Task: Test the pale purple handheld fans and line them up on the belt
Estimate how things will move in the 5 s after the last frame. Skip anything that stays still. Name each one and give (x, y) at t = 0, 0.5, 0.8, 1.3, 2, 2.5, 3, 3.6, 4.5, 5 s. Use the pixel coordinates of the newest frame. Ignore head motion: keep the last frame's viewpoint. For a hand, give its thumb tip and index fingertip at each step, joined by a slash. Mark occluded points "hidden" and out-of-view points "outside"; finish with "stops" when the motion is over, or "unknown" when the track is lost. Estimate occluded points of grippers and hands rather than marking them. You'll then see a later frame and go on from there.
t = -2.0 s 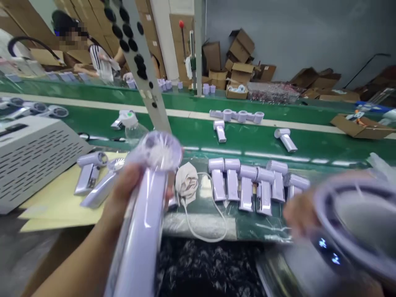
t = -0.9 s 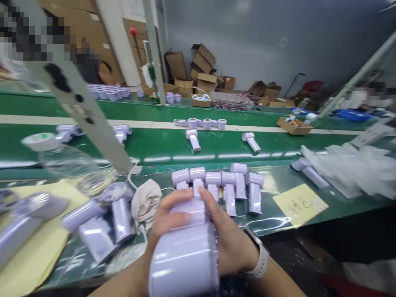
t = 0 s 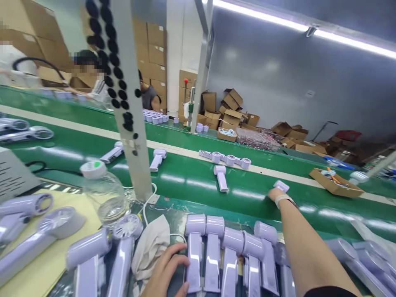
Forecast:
pale purple handheld fan: (247, 186) (209, 177) (167, 233) (54, 288) outside outside outside outside outside outside
pale purple handheld fan: (221, 177) (221, 175) (178, 211) (68, 296) outside outside outside hidden hidden outside
off-white wiping cloth: (150, 247) (150, 247) (150, 247) (150, 247) hidden hidden hidden hidden (181, 251) outside

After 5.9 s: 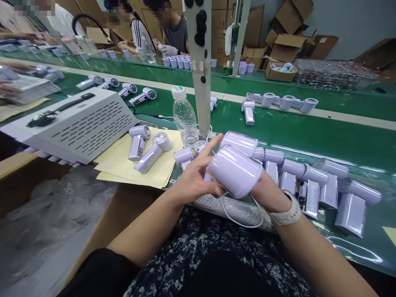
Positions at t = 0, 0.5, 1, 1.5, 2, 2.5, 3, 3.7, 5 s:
pale purple handheld fan: (233, 172) (225, 160) (228, 160) (226, 159) (227, 162) (251, 174) (252, 172) (256, 180) hidden
pale purple handheld fan: (240, 144) (275, 175) (271, 178) (271, 179) (270, 181) (291, 184) (292, 182) (310, 187) hidden
off-white wiping cloth: (242, 153) (242, 163) stops
left hand: (226, 190)/(224, 160) (240, 184)/(236, 160) (237, 173)/(232, 161) (235, 170)/(229, 159) (235, 174)/(231, 161) (244, 169)/(240, 169) (258, 185)/(252, 167) (253, 190)/(248, 168) unknown
right hand: (231, 179)/(223, 159) (268, 189)/(257, 178) (265, 183)/(254, 185) (264, 184)/(254, 184) (263, 187)/(253, 185) (289, 175)/(266, 175) (294, 178)/(277, 174) (310, 182)/(295, 175) unknown

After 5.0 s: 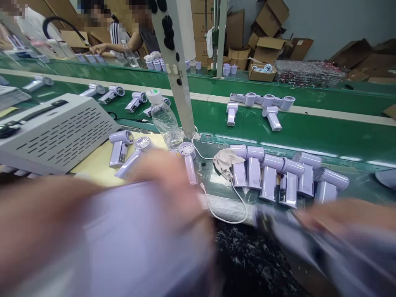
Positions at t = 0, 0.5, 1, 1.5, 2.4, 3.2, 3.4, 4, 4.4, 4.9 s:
pale purple handheld fan: hidden hidden (181, 153) (269, 182) outside (395, 173) (395, 173) (395, 173) hidden hidden
pale purple handheld fan: hidden hidden outside (284, 163) outside outside outside hidden hidden hidden
pale purple handheld fan: (272, 117) (272, 117) (272, 117) (272, 117) (272, 117) (271, 103) (269, 98) (187, 142) (180, 140) (195, 142)
pale purple handheld fan: (231, 114) (231, 114) (231, 114) (231, 114) (231, 114) (252, 98) (249, 92) (181, 153) (172, 150) (186, 152)
white charging cable: (230, 222) (230, 222) (230, 222) (230, 222) (230, 222) (230, 222) (230, 222) (230, 222) (225, 222) (219, 211)

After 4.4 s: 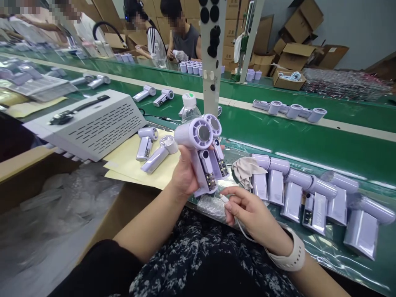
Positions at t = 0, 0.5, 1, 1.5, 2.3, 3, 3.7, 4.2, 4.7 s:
pale purple handheld fan: (215, 147) (235, 152) (225, 153) (220, 153) (244, 194) (262, 225) (225, 178) (290, 171) (272, 173)
pale purple handheld fan: (199, 153) (215, 158) (203, 161) (201, 165) (222, 194) (242, 212) (209, 190) (234, 158) (224, 166)
white charging cable: (246, 236) (242, 224) (241, 227) (242, 226) (253, 236) stops
off-white wiping cloth: (246, 172) (246, 172) (246, 172) (246, 172) (257, 180) (256, 187) (252, 166) (252, 180) (252, 180)
left hand: (178, 145)/(210, 151) (195, 151)/(226, 165) (181, 153)/(216, 168) (180, 159)/(214, 168) (202, 184)/(229, 207) (230, 183)/(247, 221) (209, 187)/(227, 194) (226, 159)/(230, 160) (232, 182)/(227, 163)
right hand: (222, 200)/(220, 198) (233, 191)/(229, 206) (234, 188)/(232, 205) (229, 187)/(227, 202) (243, 174)/(242, 147) (241, 194)/(222, 168) (243, 157)/(248, 140) (251, 175)/(246, 159) (262, 185)/(253, 181)

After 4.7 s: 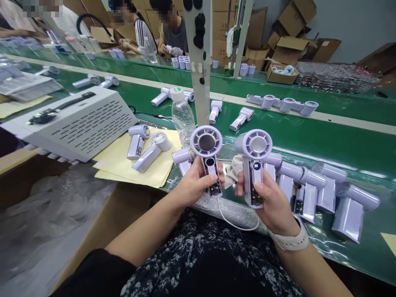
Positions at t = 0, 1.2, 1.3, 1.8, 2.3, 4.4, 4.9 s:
pale purple handheld fan: (255, 163) (267, 187) (267, 182) (268, 185) (269, 188) (287, 215) (352, 210)
pale purple handheld fan: (209, 159) (224, 166) (225, 164) (226, 167) (237, 177) (239, 205) (220, 168)
left hand: (221, 175)/(217, 157) (233, 180)/(230, 169) (234, 180)/(230, 170) (236, 179)/(233, 168) (231, 163)/(229, 173) (248, 210)/(248, 186) (230, 153)/(215, 130)
right hand: (251, 177)/(243, 174) (264, 194)/(253, 191) (264, 189)/(253, 189) (265, 191)/(254, 185) (280, 181)/(259, 177) (268, 229)/(295, 185) (374, 234)/(373, 184)

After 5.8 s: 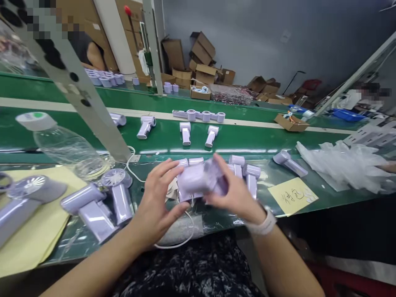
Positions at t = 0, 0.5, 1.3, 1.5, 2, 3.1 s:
pale purple handheld fan: (213, 176) (291, 156) hidden hidden hidden hidden
pale purple handheld fan: (194, 180) (275, 154) (264, 164) (264, 164) (264, 164) hidden
pale purple handheld fan: (212, 135) (212, 135) (195, 129) (173, 136) hidden (82, 189)
pale purple handheld fan: (185, 133) (185, 133) (177, 132) (140, 149) hidden outside
white charging cable: (177, 245) (177, 245) (177, 245) (177, 245) (177, 245) (157, 254)
left hand: (188, 201)/(182, 171) (113, 207)/(113, 199) (101, 213)/(104, 206) (117, 205)/(128, 183) unknown
right hand: (201, 196)/(215, 152) (279, 154)/(284, 151) (187, 140)/(192, 140) (165, 163)/(174, 160) (140, 209)/(144, 198) (127, 235)/(130, 250)

